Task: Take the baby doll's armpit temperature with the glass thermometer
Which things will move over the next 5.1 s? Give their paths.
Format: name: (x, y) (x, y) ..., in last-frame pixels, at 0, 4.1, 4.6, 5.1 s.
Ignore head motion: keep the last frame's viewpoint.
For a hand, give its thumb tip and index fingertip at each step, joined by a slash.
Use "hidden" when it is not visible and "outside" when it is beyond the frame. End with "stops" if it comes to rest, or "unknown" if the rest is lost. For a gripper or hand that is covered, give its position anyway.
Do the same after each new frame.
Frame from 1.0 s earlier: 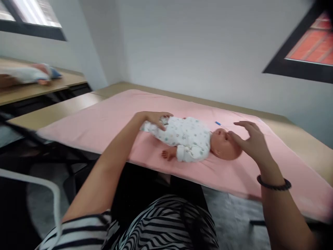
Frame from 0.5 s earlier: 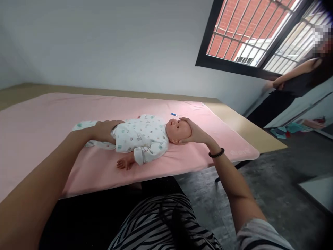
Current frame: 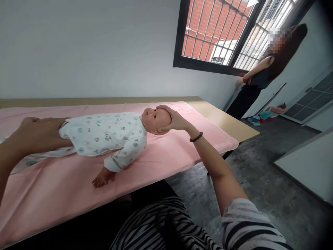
glass thermometer with blue cap: hidden hidden (140, 61) (92, 76)
left hand: (80, 136)/(79, 124) (111, 174)/(125, 140) unknown

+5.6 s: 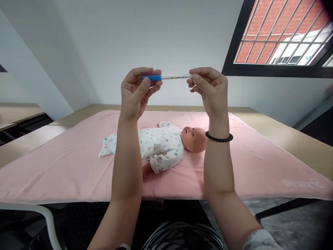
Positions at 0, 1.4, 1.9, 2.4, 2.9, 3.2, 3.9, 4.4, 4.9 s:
glass thermometer with blue cap: (168, 77) (157, 76) (158, 74) (170, 67) (169, 64) (156, 61) (181, 75) (179, 69) (192, 92)
left hand: (150, 78)/(148, 74) (137, 65)/(144, 70) (142, 65)/(140, 58) (159, 68)/(150, 51) (152, 59)/(148, 56) (135, 53)/(136, 52) (169, 83)/(165, 76) (165, 73)/(163, 71) (144, 74)/(147, 80)
right hand: (192, 75)/(192, 75) (184, 75)/(185, 83) (180, 78)/(181, 81) (195, 66)/(194, 69) (196, 65)/(198, 64) (185, 64)/(188, 60) (199, 64)/(198, 69) (203, 61)/(204, 67) (202, 89)/(205, 91)

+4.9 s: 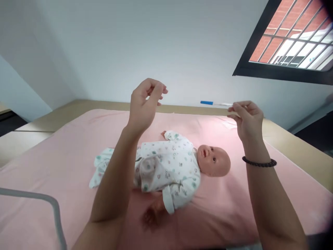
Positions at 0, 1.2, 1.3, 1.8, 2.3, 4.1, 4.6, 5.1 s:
glass thermometer with blue cap: (217, 104) (228, 105) (230, 100) (244, 98) (304, 125) (323, 134) (284, 100) outside
left hand: (164, 83)/(166, 91) (150, 107)/(150, 109) (152, 107)/(152, 110) (163, 103)/(154, 111) (251, 118)/(249, 95) unknown
right hand: (234, 104)/(237, 106) (250, 103)/(251, 103) (253, 103)/(256, 104) (280, 105)/(283, 105) outside unknown

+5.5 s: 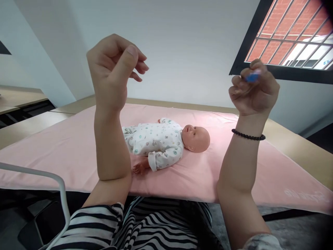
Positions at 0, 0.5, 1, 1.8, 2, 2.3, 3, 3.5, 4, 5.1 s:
glass thermometer with blue cap: (255, 75) (202, 94) (192, 91) (201, 76) (199, 71) (189, 80) (185, 80) (192, 110) hidden hidden
left hand: (141, 53)/(142, 62) (170, 96)/(168, 83) (173, 99)/(175, 85) (168, 82)/(165, 77) (168, 80)/(163, 74) (165, 78)/(161, 73) (169, 79)/(163, 76) (171, 111)/(171, 111) (173, 134)/(175, 132) (174, 134)/(176, 132)
right hand: (253, 71)/(252, 73) (226, 79)/(224, 83) (216, 82)/(219, 86) (228, 74)/(230, 79) (219, 73)/(223, 80) (211, 75)/(217, 83) (209, 76)/(215, 82) (198, 104)/(200, 105) (201, 126)/(202, 125) (190, 130)/(187, 118)

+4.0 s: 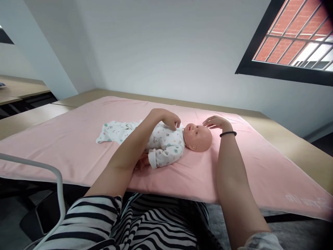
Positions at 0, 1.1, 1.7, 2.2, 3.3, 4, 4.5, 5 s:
left hand: (175, 132)/(177, 130) (175, 132)/(177, 130) (172, 133)/(175, 133) (164, 129)/(166, 126) (164, 128)/(166, 125) (163, 131)/(166, 128) (165, 132)/(169, 128) (165, 129)/(168, 126)
right hand: (203, 125)/(205, 124) (193, 128)/(190, 115) (198, 125)/(198, 115) (180, 132)/(175, 124) (179, 135)/(172, 127) (178, 136)/(170, 127) (180, 136)/(172, 134) (178, 138)/(176, 133)

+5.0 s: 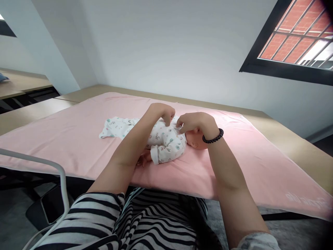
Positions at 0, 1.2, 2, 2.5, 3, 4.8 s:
white patterned baby onesie: (160, 135) (158, 135) (157, 135) (155, 135) (154, 139) (157, 139)
left hand: (167, 126)/(171, 123) (153, 127)/(154, 122) (155, 129)/(154, 124) (153, 125)/(152, 121) (153, 134)/(154, 130) (150, 131)/(153, 127)
right hand: (180, 135)/(178, 131) (180, 134)/(180, 128) (180, 135)/(180, 129) (183, 134)/(179, 130) (185, 147)/(186, 146) (181, 132)/(179, 128)

